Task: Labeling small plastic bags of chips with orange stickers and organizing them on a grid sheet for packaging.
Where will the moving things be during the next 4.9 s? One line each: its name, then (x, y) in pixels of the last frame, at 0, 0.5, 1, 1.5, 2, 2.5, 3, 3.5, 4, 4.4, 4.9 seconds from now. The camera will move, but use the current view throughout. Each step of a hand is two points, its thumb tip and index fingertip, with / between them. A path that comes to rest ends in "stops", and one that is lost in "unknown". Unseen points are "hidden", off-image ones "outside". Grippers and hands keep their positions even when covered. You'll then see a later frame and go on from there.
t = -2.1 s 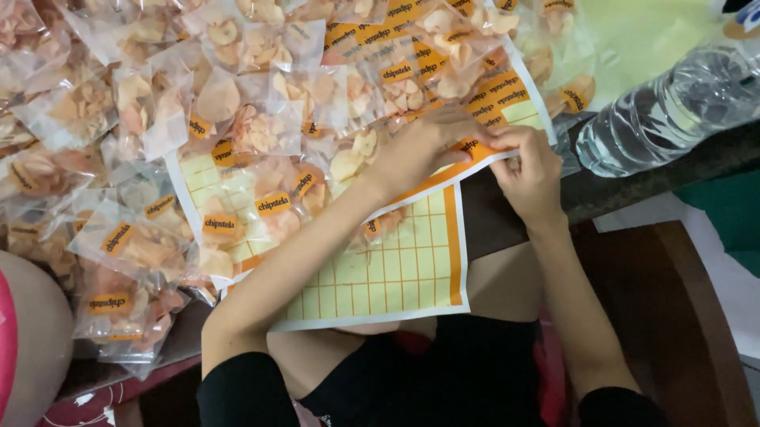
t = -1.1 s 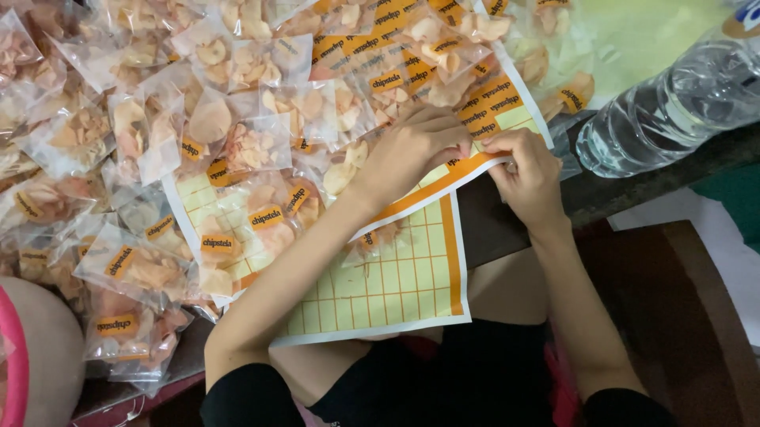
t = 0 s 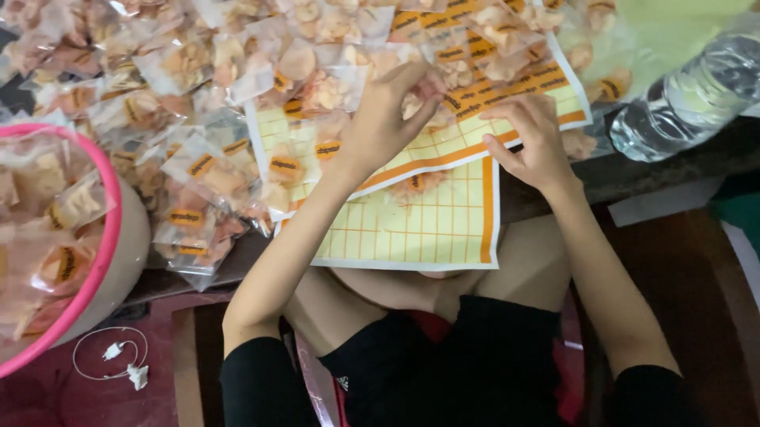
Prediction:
orange chipstela sticker: (450, 102) (395, 60) (412, 53) (487, 6) (453, 3) (454, 13) (458, 18) (469, 17) (457, 16) (450, 39) (422, 91)
small clear bag of pale chips: hidden hidden hidden (419, 79) (421, 111) (415, 112) (416, 110) (413, 99) (409, 92) (407, 92) (409, 104)
left hand: (438, 94)/(442, 94) (383, 81)/(360, 47) (406, 122)/(412, 96) (383, 81)/(377, 72) (408, 105)/(410, 100) (410, 104)/(405, 82) (416, 109)/(405, 87) (411, 104)/(405, 80) (404, 99)/(399, 71) (403, 101)/(400, 69) (413, 112)/(407, 75)
right hand: (484, 134)/(484, 119) (407, 62)/(402, 56) (414, 80)/(418, 48) (456, 85)/(494, 12) (435, 89)/(468, 14) (421, 103)/(467, 16) (425, 105)/(469, 18) (433, 88)/(490, 19) (429, 90)/(476, 14) (447, 56)/(460, 29) (420, 88)/(417, 83)

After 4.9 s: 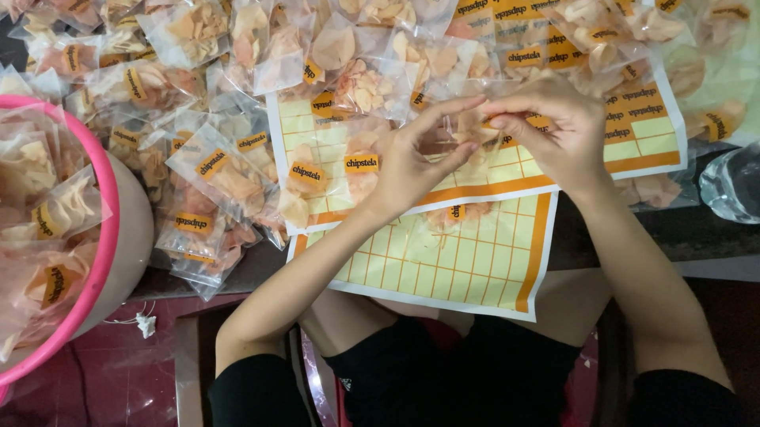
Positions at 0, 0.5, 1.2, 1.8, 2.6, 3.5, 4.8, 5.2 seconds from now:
orange chipstela sticker: (493, 121) (503, 124) (522, 100) (493, 123) (486, 152) (538, 387) outside outside
small clear bag of pale chips: (469, 127) (473, 126) (467, 113) (466, 117) (474, 150) (516, 381) outside outside
left hand: (476, 145)/(479, 101) (474, 143)/(477, 101) (452, 117)/(463, 92) (464, 131)/(464, 90) (475, 162)/(482, 120) (536, 390)/(534, 366) outside outside
right hand: (491, 116)/(488, 110) (512, 115)/(514, 112) (522, 102)/(535, 77) (492, 123)/(497, 104) (496, 140)/(492, 133) (547, 380)/(538, 364) outside outside

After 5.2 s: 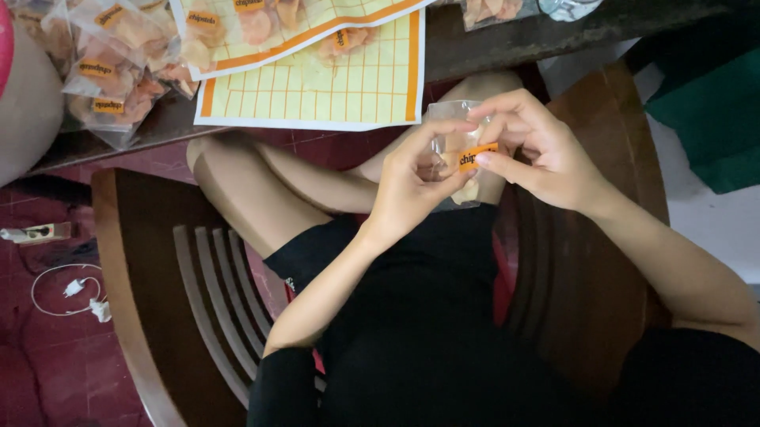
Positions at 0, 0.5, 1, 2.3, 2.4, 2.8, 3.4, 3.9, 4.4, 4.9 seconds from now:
orange chipstela sticker: (477, 155) (459, 185) (464, 184) (390, 199) (368, 202) (320, 209) (365, 207) (387, 214) (392, 216) (385, 216)
small clear bag of pale chips: (463, 155) (443, 186) (451, 185) (380, 199) (358, 201) (310, 210) (354, 206) (377, 214) stops
left hand: (478, 170)/(474, 124) (463, 203)/(450, 156) (461, 197)/(458, 163) (384, 209)/(382, 180) (360, 214)/(356, 184) (309, 222)/(302, 196) (355, 216)/(353, 187) (377, 217)/(375, 192) (384, 220)/(380, 195) (380, 223)/(373, 197)
right hand: (478, 158)/(472, 108) (463, 188)/(452, 138) (467, 188)/(464, 142) (395, 199)/(385, 162) (375, 200)/(362, 162) (330, 196)/(312, 168) (366, 213)/(362, 162) (395, 216)/(385, 168) (399, 218)/(384, 172) (398, 216)/(392, 155)

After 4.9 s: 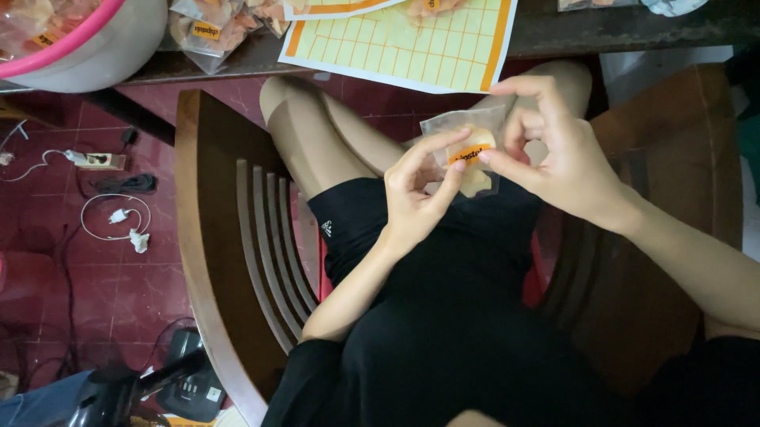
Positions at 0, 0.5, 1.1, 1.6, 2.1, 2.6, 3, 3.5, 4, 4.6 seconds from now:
orange chipstela sticker: (470, 154) (461, 157) (472, 124) (474, 140) (469, 144) (469, 154) (467, 146) (471, 154) (473, 157) (477, 159)
small clear bag of pale chips: (465, 153) (461, 155) (472, 124) (471, 140) (466, 147) (467, 156) (467, 150) (469, 156) (471, 160) (473, 161)
left hand: (464, 161)/(463, 133) (469, 156)/(460, 140) (481, 124)/(479, 107) (473, 152)/(477, 120) (456, 141)/(463, 124) (449, 145)/(469, 127) (463, 157)/(466, 121) (460, 153)/(472, 131) (458, 152)/(474, 133) (473, 153)/(480, 126)
right hand: (482, 158)/(494, 91) (470, 170)/(462, 119) (483, 132)/(489, 88) (484, 142)/(477, 101) (475, 151)/(472, 105) (477, 152)/(463, 114) (477, 159)/(469, 108) (477, 157)/(467, 118) (476, 159)/(465, 123) (476, 159)/(467, 114)

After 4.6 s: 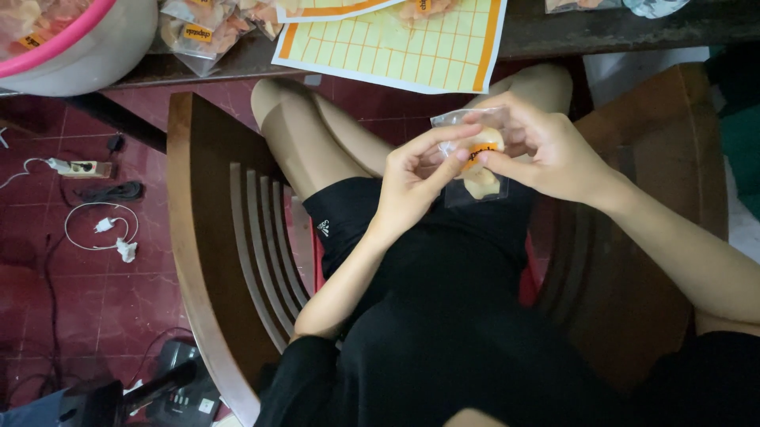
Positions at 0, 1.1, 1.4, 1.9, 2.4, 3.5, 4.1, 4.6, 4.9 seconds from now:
left hand: (474, 148)/(480, 122) (478, 163)/(483, 132) (469, 167)/(483, 137) (465, 159)/(482, 133) (467, 159)/(482, 135) (479, 158)/(483, 126) (481, 160)/(485, 127) (470, 157)/(478, 127) (478, 158)/(486, 135)
right hand: (476, 155)/(466, 110) (478, 161)/(460, 119) (488, 159)/(462, 124) (488, 154)/(461, 124) (479, 158)/(459, 122) (478, 160)/(461, 123) (479, 162)/(460, 121) (484, 163)/(461, 121) (475, 173)/(454, 126)

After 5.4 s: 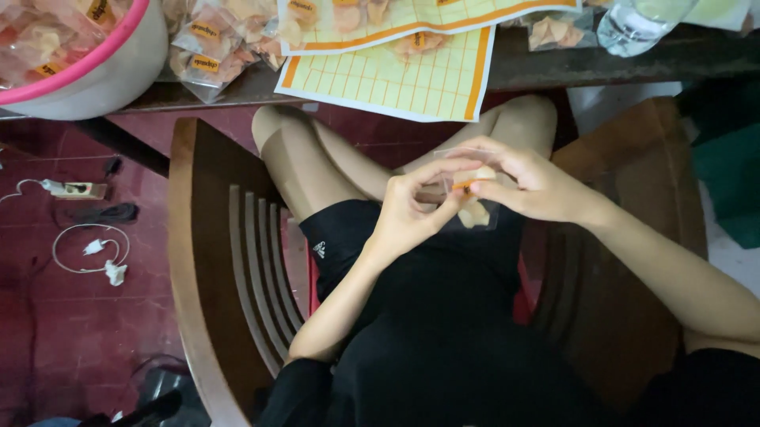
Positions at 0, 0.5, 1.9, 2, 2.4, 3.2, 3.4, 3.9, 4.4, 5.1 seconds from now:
orange chipstela sticker: (467, 184) (470, 190) (460, 182) (459, 181) (462, 174) (467, 172) (464, 172) (470, 167) (499, 95) (458, 12)
small clear bag of pale chips: (469, 190) (470, 194) (462, 185) (460, 184) (460, 181) (464, 177) (463, 178) (470, 172) (501, 99) (456, 17)
left hand: (468, 191)/(479, 167) (456, 189)/(481, 168) (451, 165)/(472, 149) (448, 165)/(469, 149) (460, 177)/(465, 145) (453, 171)/(469, 144) (466, 178)/(471, 142) (479, 171)/(485, 136) (498, 86)/(516, 47) (446, 6)/outside
right hand: (473, 183)/(448, 154) (482, 175)/(440, 153) (472, 179)/(446, 148) (475, 185)/(455, 146) (469, 185)/(447, 137) (469, 172)/(448, 126) (466, 183)/(447, 132) (469, 175)/(450, 125) (503, 111)/(502, 70) (472, 33)/(469, 3)

